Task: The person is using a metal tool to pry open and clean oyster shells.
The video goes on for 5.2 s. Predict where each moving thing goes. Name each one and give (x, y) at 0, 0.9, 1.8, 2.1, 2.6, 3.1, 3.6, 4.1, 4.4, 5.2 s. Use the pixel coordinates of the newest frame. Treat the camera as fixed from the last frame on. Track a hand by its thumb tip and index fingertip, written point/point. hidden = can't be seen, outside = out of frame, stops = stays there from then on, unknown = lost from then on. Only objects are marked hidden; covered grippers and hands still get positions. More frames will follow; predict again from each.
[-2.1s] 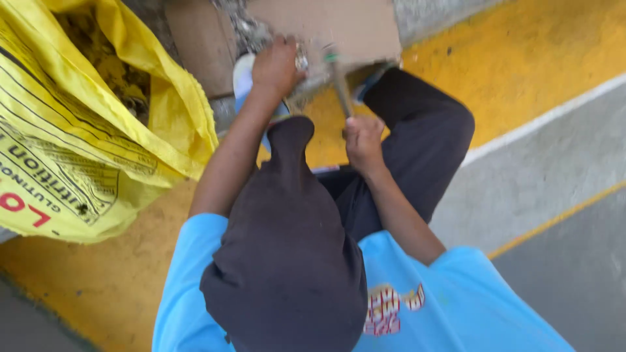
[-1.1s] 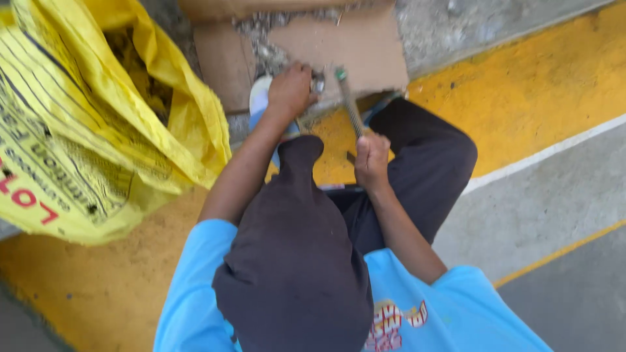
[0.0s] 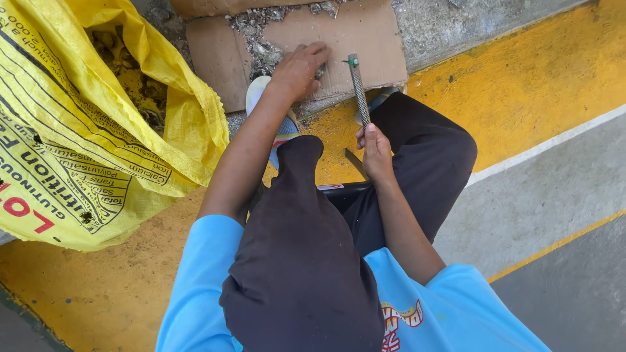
metal rod pick with green-tied spike: (360, 97) (360, 94) (336, 99) (334, 99) (336, 98) (351, 88) (344, 99) (381, 71) (391, 58) (366, 106)
rounded gray-white oyster shell: (319, 72) (310, 77) (310, 81) (309, 82) (311, 82) (310, 76) (311, 76) (313, 74) (315, 76) (316, 91)
left hand: (314, 86)/(328, 51) (314, 95)/(312, 54) (312, 97)/(316, 41) (310, 97)/(317, 42) (311, 96)/(317, 38) (310, 95)/(312, 39) (310, 96)/(314, 40) (319, 89)/(317, 60) (310, 75)/(319, 67) (318, 86)/(318, 79)
right hand: (371, 126)/(357, 138) (363, 116)/(364, 120) (348, 119)/(344, 101) (346, 118)/(344, 99) (349, 121)/(347, 101) (361, 121)/(364, 100) (354, 121)/(353, 103) (389, 93)/(372, 98) (391, 76)/(377, 77) (370, 124)/(370, 123)

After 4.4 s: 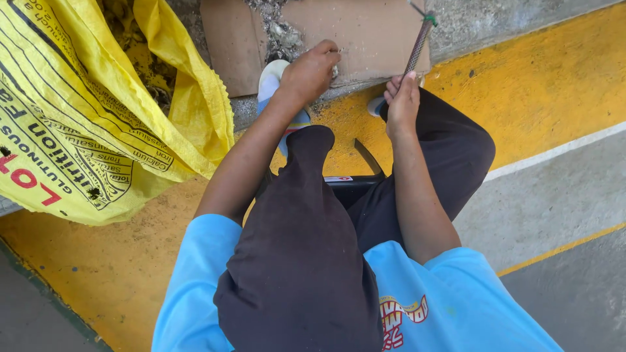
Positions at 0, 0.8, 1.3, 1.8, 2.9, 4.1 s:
metal rod pick with green-tied spike: (415, 56) (385, 107) (382, 107) (372, 111) (380, 113) (363, 110)
rounded gray-white oyster shell: (333, 70) (333, 87) (335, 86) (330, 87) (331, 86) (334, 79)
left hand: (328, 69)/(338, 61) (335, 82)/(336, 74) (337, 80)/(333, 72) (332, 76)/(327, 70) (329, 72)/(326, 66) (333, 65)/(328, 62)
right hand: (413, 75)/(398, 75) (388, 127)/(387, 125) (382, 139)/(383, 129) (380, 141)/(375, 136) (383, 143)/(384, 130) (374, 136)/(373, 137)

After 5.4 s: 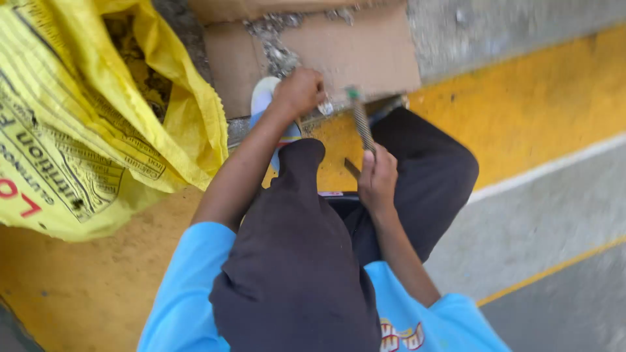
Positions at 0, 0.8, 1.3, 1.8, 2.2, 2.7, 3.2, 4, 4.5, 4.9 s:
metal rod pick with green-tied spike: (363, 125) (381, 102) (374, 101) (363, 90) (411, 96) (408, 92) (390, 99) (482, 41) (512, 45) (554, 39)
rounded gray-white oyster shell: (324, 104) (331, 77) (326, 80) (322, 72) (341, 29) (338, 28) outside hidden hidden hidden
left hand: (327, 41)/(319, 36) (322, 36)/(316, 31) (322, 38)/(315, 34) (321, 63)/(317, 53) (327, 28)/(331, 26) (350, 40)/(361, 31) outside (284, 36)/outside (287, 30)/(298, 20) (308, 36)/(312, 4)
right hand: (368, 150)/(366, 141) (380, 131)/(378, 116) (374, 130)/(373, 115) (370, 117)/(367, 115) (413, 122)/(395, 121) (410, 118)/(392, 119) (393, 124)/(382, 123) (476, 64)/(483, 62) (494, 65)/(496, 61) (537, 62)/(534, 51)

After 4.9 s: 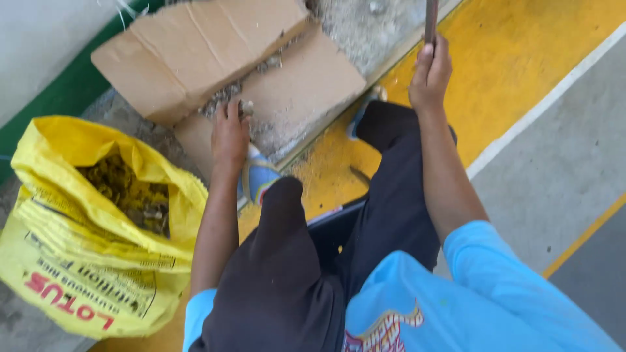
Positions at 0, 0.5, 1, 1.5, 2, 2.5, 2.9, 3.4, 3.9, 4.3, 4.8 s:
metal rod pick with green-tied spike: (430, 22) (405, 21) (384, 59) (322, 118) (313, 124) (314, 127) (328, 121) (324, 125) (320, 140) (333, 122) (329, 124)
white oyster shell with dark hollow: (246, 108) (256, 107) (270, 105) (287, 113) (290, 114) (291, 115) (290, 113) (294, 117) (293, 122) (292, 109) (293, 114)
left hand: (247, 119)/(237, 98) (251, 111)/(250, 93) (257, 104)/(261, 85) (290, 120)/(284, 100) (290, 122)/(287, 102) (292, 121)/(286, 102) (294, 121)/(285, 104) (293, 122)/(285, 103) (291, 121)/(283, 103) (296, 124)/(288, 114) (294, 124)/(287, 111)
right hand: (427, 45)/(424, 36) (409, 49)/(407, 50) (382, 90)/(382, 85) (338, 133)/(339, 127) (328, 141)/(329, 133) (330, 145)/(330, 135) (336, 151)/(336, 139) (336, 145)/(335, 134) (335, 152)/(335, 143) (338, 148)/(340, 137) (339, 146)/(339, 134)

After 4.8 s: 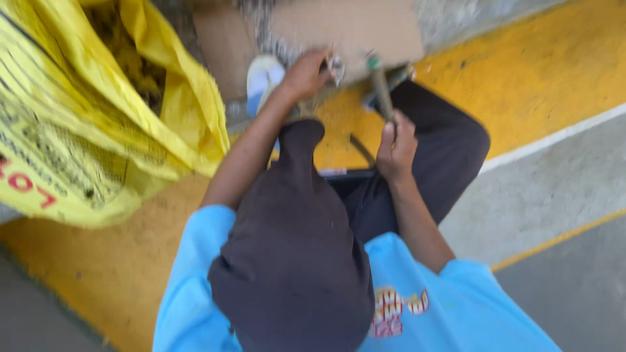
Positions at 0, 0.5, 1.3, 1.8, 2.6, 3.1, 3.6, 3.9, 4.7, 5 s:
metal rod pick with green-tied spike: (382, 94) (362, 106) (373, 100) (414, 85) (403, 82) (390, 82) (400, 76) (398, 77) (396, 73) (392, 77)
white oyster shell with dark hollow: (335, 67) (333, 73) (332, 74) (374, 58) (394, 31) (335, 79) hidden hidden hidden hidden
left hand: (332, 79)/(329, 62) (331, 77)/(329, 52) (331, 73)/(328, 55) (369, 72)/(375, 40) (394, 61)/(390, 14) (340, 74)/(334, 56) outside/(252, 14) (296, 47)/(284, 30) (306, 15)/(316, 6) (306, 13)/(317, 11)
right hand: (383, 121)/(387, 108) (375, 128)/(375, 120) (386, 118)/(382, 114) (421, 104)/(404, 102) (411, 103)/(392, 103) (401, 105)/(385, 105) (409, 101)/(393, 101) (409, 100)/(393, 101) (406, 99)/(389, 99) (403, 100)/(387, 101)

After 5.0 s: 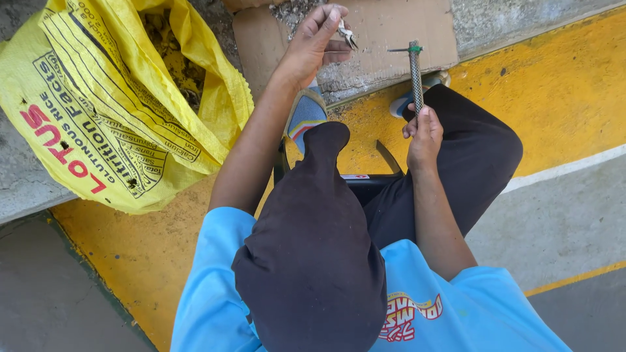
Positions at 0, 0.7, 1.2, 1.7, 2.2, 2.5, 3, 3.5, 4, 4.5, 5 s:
metal rod pick with green-tied spike: (417, 83) (430, 83) (437, 87) (452, 80) (553, 15) (427, 60) (385, 108) (392, 107) (379, 112) (394, 109) (407, 117)
small jagged oyster shell: (345, 34) (382, 105) (388, 105) (378, 109) (352, 73) (356, 68) (353, 81) (352, 84) (351, 81) (351, 74) (353, 89)
left hand: (334, 15)/(344, 14) (387, 80)/(384, 88) (389, 88)/(397, 91) (377, 87)/(392, 101) (363, 96)/(366, 63) (357, 87)/(361, 48) (343, 90)/(350, 72) (349, 92)/(352, 76) stops
right hand: (427, 107)/(409, 107) (392, 115)/(406, 117) (393, 120)/(413, 118) (409, 109)/(421, 114) (536, 1)/(516, 7) (418, 98)/(411, 109) (388, 133)/(393, 130) (394, 135)/(397, 125) (389, 135)/(394, 128) (390, 136)/(395, 123) (392, 137)/(396, 123)

